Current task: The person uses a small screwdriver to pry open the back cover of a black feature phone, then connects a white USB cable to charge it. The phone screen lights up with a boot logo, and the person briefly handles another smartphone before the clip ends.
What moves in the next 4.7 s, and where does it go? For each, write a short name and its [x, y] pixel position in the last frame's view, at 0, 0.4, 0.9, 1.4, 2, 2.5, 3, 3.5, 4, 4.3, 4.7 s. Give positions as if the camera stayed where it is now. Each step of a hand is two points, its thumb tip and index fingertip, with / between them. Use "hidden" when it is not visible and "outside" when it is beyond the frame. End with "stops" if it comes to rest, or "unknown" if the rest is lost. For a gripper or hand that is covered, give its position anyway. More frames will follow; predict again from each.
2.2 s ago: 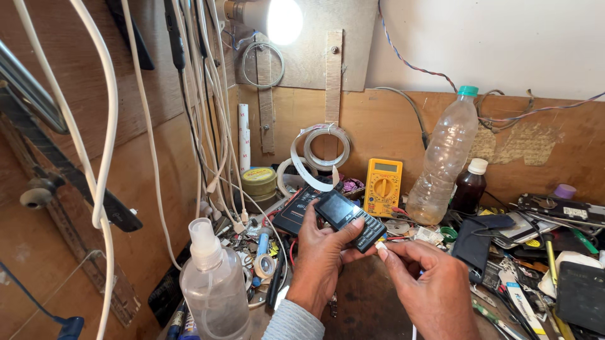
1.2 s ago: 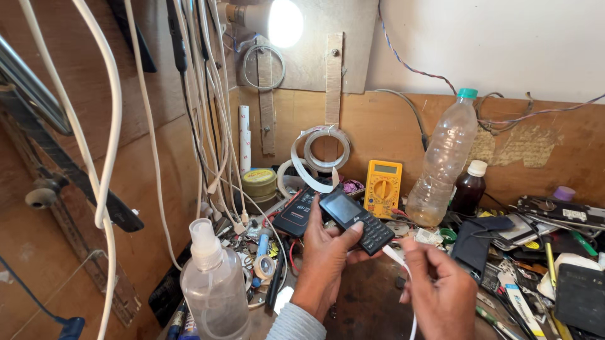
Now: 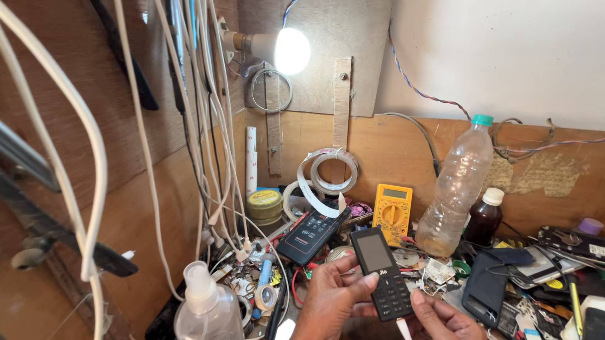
black keypad feature phone: [381, 273] [380, 273] [383, 272] [369, 263] [344, 220] [352, 258] [349, 263] [346, 262] [344, 252] stops
white USB charging cable: [405, 331] [401, 329] [401, 332] [395, 321] [333, 309] hidden hidden hidden hidden hidden hidden
left hand: [375, 278]/[377, 260] [372, 278]/[372, 256] [372, 275]/[374, 254] [352, 258]/[365, 256] [369, 239]/[336, 215] [362, 277]/[339, 247] [360, 281]/[339, 254] [360, 280]/[333, 252] [356, 273]/[328, 243] [361, 267]/[327, 236] [359, 272]/[326, 239]
right hand: [418, 298]/[406, 295] [415, 298]/[404, 293] [415, 298]/[402, 296] [406, 296]/[394, 302] [405, 292]/[395, 300] [402, 297]/[393, 300] [398, 302]/[394, 306] [395, 303]/[391, 308] [400, 302]/[395, 305] stops

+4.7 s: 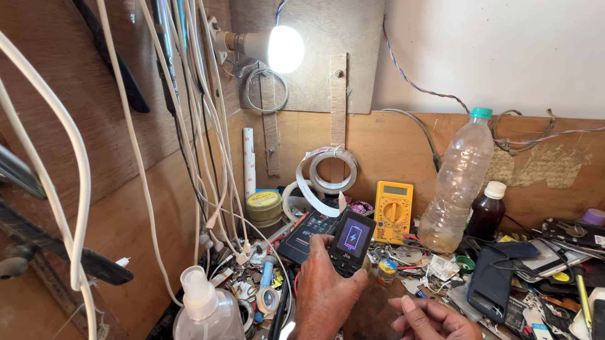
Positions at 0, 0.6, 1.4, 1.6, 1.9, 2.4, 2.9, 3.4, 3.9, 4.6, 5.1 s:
black keypad feature phone: [349, 249] [348, 250] [350, 256] [350, 259] [349, 259] [346, 264] stops
black smartphone with printed screen film: [308, 233] [308, 233] [308, 233] [308, 233] [308, 233] [340, 220] [333, 224] [350, 214] [459, 278] [456, 286] [462, 291]
left hand: [363, 271]/[329, 238] [361, 271]/[328, 238] [363, 272]/[333, 249] [363, 274]/[337, 259] [365, 266]/[333, 253] [328, 230]/[322, 222] [327, 247]/[313, 226] [363, 240]/[334, 215] [480, 278]/[472, 275] [459, 291]/[470, 289] [440, 276]/[476, 286]
right hand: [406, 299]/[402, 303] [405, 301]/[401, 303] [407, 300]/[401, 304] [406, 300]/[401, 305] [408, 300]/[400, 303] [407, 297]/[401, 301] [407, 292]/[400, 298] [409, 292]/[402, 296] [510, 286]/[474, 283] [523, 297]/[497, 301] outside

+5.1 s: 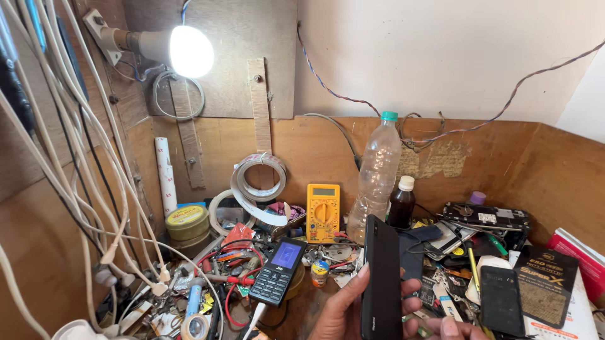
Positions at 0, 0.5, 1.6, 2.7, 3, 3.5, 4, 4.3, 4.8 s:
black smartphone with printed screen film: [382, 280] [380, 288] [377, 292] [377, 290] [380, 291] [379, 293] [386, 296] stops
left hand: [364, 269]/[394, 272] [355, 269]/[363, 270] [343, 265]/[357, 261] [346, 267]/[359, 260] [347, 265]/[362, 260] [349, 266]/[365, 263] [355, 269]/[373, 266] stops
right hand: [444, 313]/[433, 321] [417, 308]/[415, 288] [413, 299]/[408, 279] [403, 307]/[404, 276] [411, 306]/[409, 277] [390, 329]/[400, 287] [419, 302]/[413, 294] [388, 339]/[398, 288] [424, 299]/[411, 295]

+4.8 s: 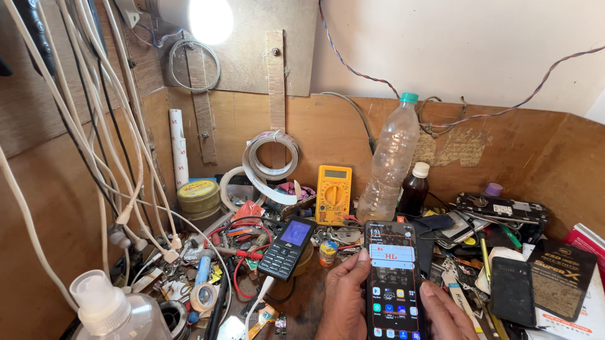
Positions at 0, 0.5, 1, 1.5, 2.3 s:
black smartphone with printed screen film: [393, 282] [388, 277] [381, 274] [383, 275] [376, 269]
left hand: [364, 252]/[381, 251] [355, 248]/[374, 248] [348, 246]/[366, 245] [350, 247]/[369, 246] [346, 243]/[362, 241]
right hand: [430, 285]/[417, 282] [417, 297]/[412, 284] [397, 311]/[400, 275] [415, 291]/[404, 280] [405, 266]/[398, 250]

